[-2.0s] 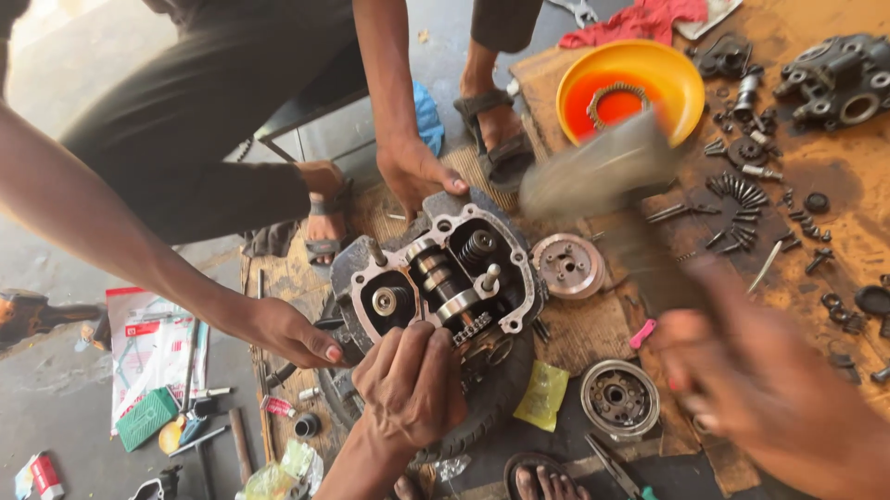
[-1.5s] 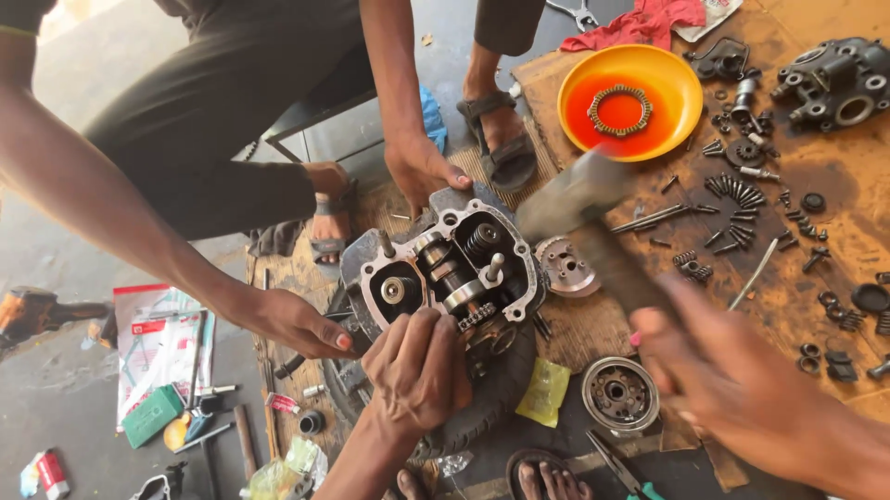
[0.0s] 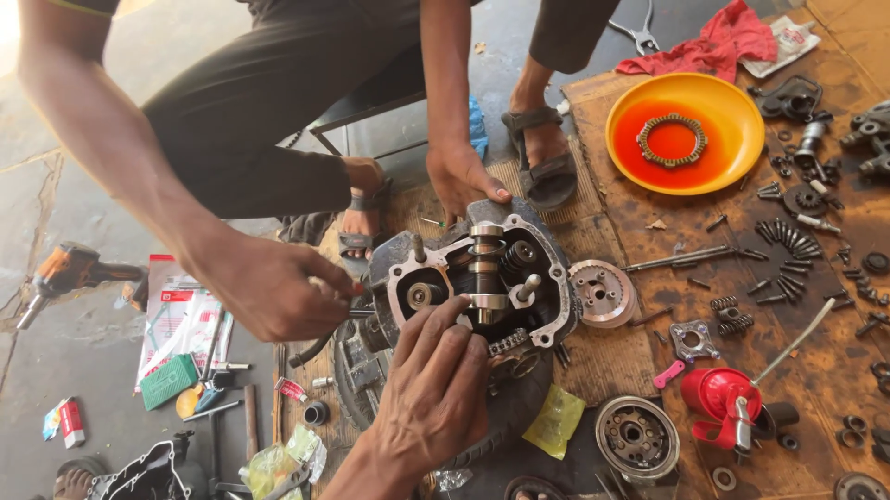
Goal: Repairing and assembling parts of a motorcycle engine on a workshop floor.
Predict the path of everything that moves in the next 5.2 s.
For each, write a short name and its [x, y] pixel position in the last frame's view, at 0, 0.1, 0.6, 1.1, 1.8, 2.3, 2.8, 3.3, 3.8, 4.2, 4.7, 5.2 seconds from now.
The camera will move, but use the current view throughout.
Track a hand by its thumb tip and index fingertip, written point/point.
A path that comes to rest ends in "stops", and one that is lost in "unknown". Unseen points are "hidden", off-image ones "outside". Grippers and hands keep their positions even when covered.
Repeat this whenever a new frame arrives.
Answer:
steel camshaft with bearings: [487, 274] [485, 272] [476, 277] [469, 283] [469, 285] [472, 297] [473, 298] [467, 298] [465, 297] [471, 291] [465, 287] [464, 287]
timing chain on sprocket: [508, 342] [507, 339] [501, 340] [497, 334] [493, 332] [492, 330] [492, 331] [493, 333] hidden hidden hidden hidden
left hand: [484, 363]/[483, 338] [483, 362]/[482, 336] [480, 359]/[471, 334] [480, 353]/[470, 332] [473, 350]/[462, 324] [473, 345]/[462, 322] [471, 347]/[461, 323] [472, 358]/[470, 328] [489, 381]/[491, 296] [489, 387]/[496, 295] [496, 370]/[502, 298] [495, 365]/[496, 322]

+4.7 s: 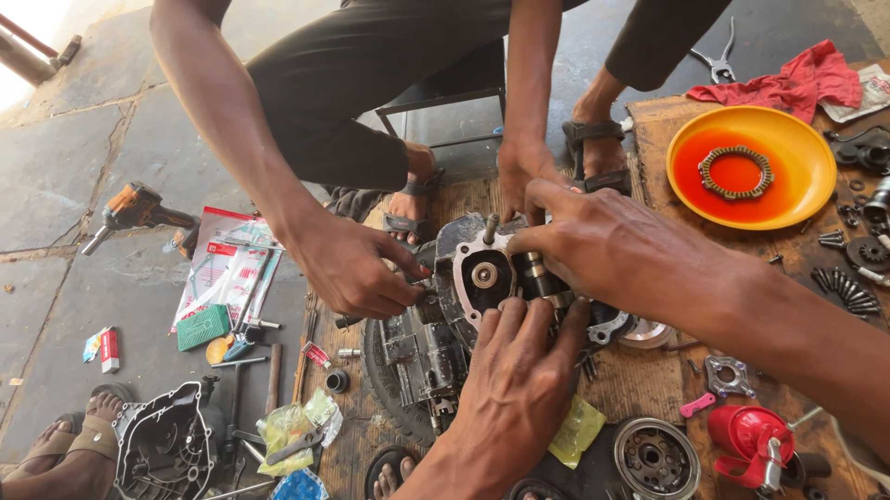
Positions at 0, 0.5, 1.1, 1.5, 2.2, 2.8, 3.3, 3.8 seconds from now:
left hand: [558, 364]/[579, 295] [557, 358]/[567, 318] [559, 369]/[564, 317] [554, 373]/[563, 313] [553, 371]/[564, 320] [554, 362]/[569, 314] [560, 365]/[576, 318] [557, 371]/[565, 316]
right hand: [558, 255]/[507, 239] [536, 254]/[501, 230] [543, 256]/[512, 231] [536, 247]/[505, 229] [536, 249]/[507, 236] [537, 249]/[510, 230] [537, 249]/[527, 216] [550, 243]/[541, 220]

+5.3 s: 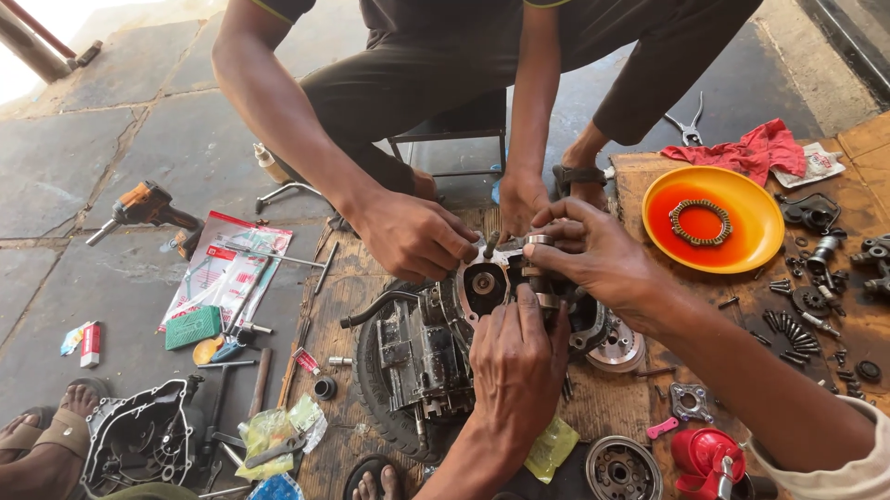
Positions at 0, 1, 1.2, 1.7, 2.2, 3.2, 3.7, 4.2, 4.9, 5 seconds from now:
steel camshaft with bearings: [541, 275] [545, 288] [541, 288] [535, 297] [535, 298] [554, 289] [561, 306] [559, 322] [549, 332] [548, 332]
timing chain on sprocket: hidden hidden hidden hidden hidden hidden [555, 378] [551, 397] hidden hidden
left hand: [562, 315]/[522, 281] [567, 317]/[538, 300] [562, 326]/[539, 307] [548, 337]/[533, 316] [552, 335]/[535, 315] [584, 319]/[552, 309] [575, 343]/[533, 327] [569, 363]/[524, 346] [564, 371]/[522, 360] [566, 370]/[522, 361]
right hand: [528, 254]/[531, 232] [527, 268]/[533, 261] [530, 274]/[544, 262] [533, 276]/[551, 267] [532, 279]/[545, 265] [562, 263]/[550, 246] [584, 264]/[581, 257] [590, 281]/[579, 273] [578, 290]/[559, 275] [573, 292]/[556, 279]

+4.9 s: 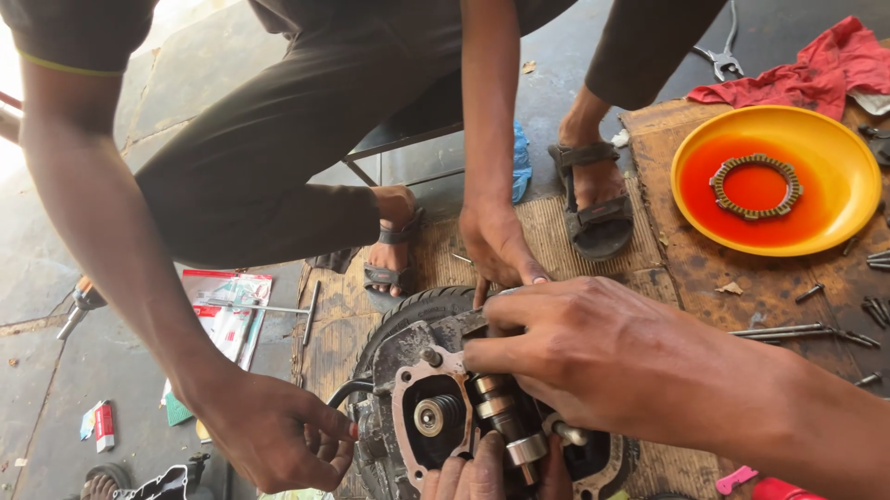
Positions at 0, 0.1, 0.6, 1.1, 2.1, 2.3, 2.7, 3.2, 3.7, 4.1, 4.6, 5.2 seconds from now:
steel camshaft with bearings: [506, 417] [505, 416] [484, 432] [433, 453] [439, 493] outside outside outside outside outside outside outside
left hand: [546, 438]/[489, 434] [548, 438]/[489, 435] [538, 448]/[475, 437] outside/[431, 482] outside outside outside outside outside outside outside outside
right hand: [523, 381]/[494, 362] [516, 384]/[491, 367] [498, 420]/[429, 404] [434, 437]/[445, 406] [425, 448]/[488, 403] [414, 453]/[476, 416] [410, 451]/[476, 398] [404, 458]/[464, 423] [411, 457]/[462, 422] [409, 456]/[457, 422] [384, 474]/[437, 452] [429, 471]/[426, 442]

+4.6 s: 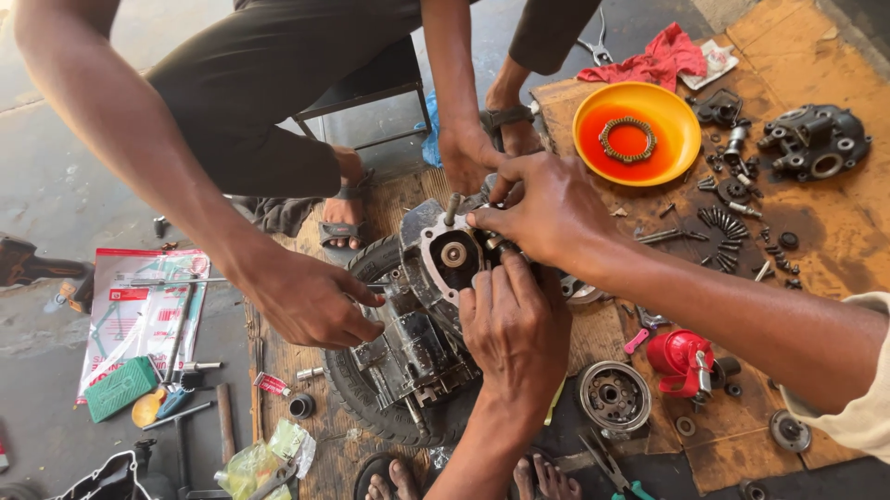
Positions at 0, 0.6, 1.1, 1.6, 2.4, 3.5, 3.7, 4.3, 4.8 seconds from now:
steel camshaft with bearings: [495, 242] [508, 247] [515, 261] [502, 277] [515, 239] [523, 227] [526, 230] [509, 261] [510, 261]
timing chain on sprocket: hidden hidden [523, 333] [530, 315] [544, 282] [547, 275] [549, 278] [528, 318] [524, 315]
left hand: [540, 258]/[513, 253] [545, 260]/[513, 255] [525, 299]/[488, 294] [515, 325]/[471, 320] [517, 310]/[532, 277] [528, 321]/[544, 257] [523, 324]/[544, 261] [510, 335]/[531, 327] [499, 347]/[520, 337]
right hand: [474, 221]/[500, 208] [500, 214]/[493, 204] [540, 209]/[527, 205] [530, 212]/[522, 209] [576, 205]/[567, 188] [563, 296]/[551, 261] [574, 285]/[555, 264] [519, 299]/[527, 299] [517, 300]/[537, 304]

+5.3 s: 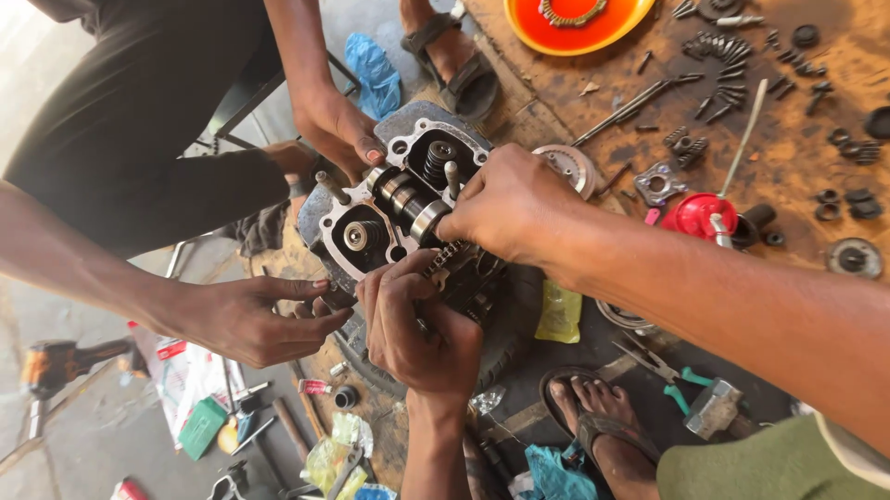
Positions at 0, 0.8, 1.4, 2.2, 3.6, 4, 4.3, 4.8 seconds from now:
steel camshaft with bearings: [410, 204] [413, 170] [418, 172] [411, 173] [406, 138] [405, 136] [406, 132] [406, 122]
timing chain on sprocket: [444, 256] [443, 201] [438, 199] [434, 206] [422, 158] [420, 157] [420, 151] [421, 138]
left hand: [417, 293]/[426, 285] [421, 235]/[421, 212] [426, 226]/[415, 197] [422, 238]/[412, 204] [403, 179]/[402, 163] [402, 178]/[401, 166] [404, 172]/[399, 158] [405, 160]/[396, 142]
right hand: [443, 233]/[465, 240] [471, 208]/[454, 177] [474, 198]/[451, 171] [472, 199]/[449, 176] [447, 150]/[433, 132] [445, 152]/[432, 131] [442, 146]/[431, 126] [442, 136]/[432, 119]

